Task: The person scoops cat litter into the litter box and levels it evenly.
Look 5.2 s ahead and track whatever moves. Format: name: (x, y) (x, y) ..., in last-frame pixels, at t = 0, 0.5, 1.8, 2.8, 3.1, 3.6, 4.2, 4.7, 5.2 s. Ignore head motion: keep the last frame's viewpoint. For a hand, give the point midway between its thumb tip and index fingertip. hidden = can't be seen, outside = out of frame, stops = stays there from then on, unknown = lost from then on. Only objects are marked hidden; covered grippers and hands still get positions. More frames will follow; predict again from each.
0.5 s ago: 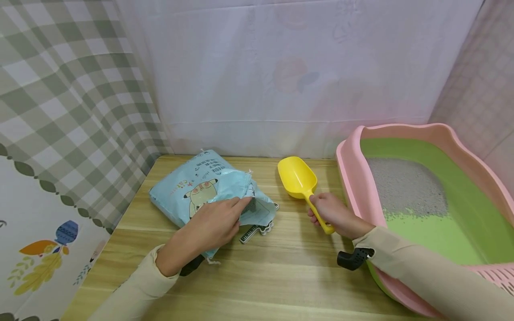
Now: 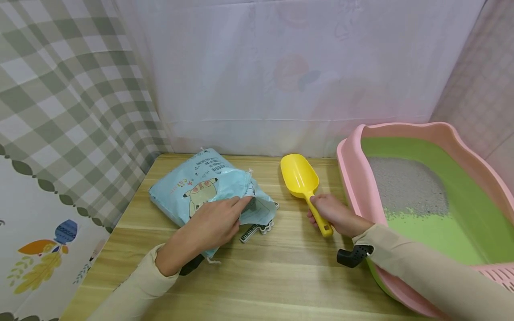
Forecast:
left hand: (239, 212) (238, 212) (230, 222) (215, 234) (206, 241) (197, 243) (193, 219) (202, 227) (199, 233)
right hand: (308, 205) (306, 209) (312, 206) (263, 196) (264, 200) (262, 198) (253, 182) (246, 186) (248, 190)

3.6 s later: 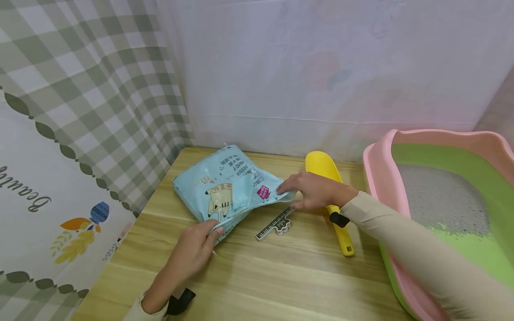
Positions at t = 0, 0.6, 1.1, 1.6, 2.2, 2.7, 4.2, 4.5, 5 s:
black and white bag clip: (276, 223) (276, 223) (276, 223) (276, 223) (276, 223) (276, 223) (267, 218) (267, 218) (258, 208)
left hand: (215, 236) (212, 213) (221, 221) (217, 227) stops
right hand: (281, 199) (272, 182) (265, 186) (268, 189) (271, 189) (273, 187) (270, 218) (271, 219) (268, 209)

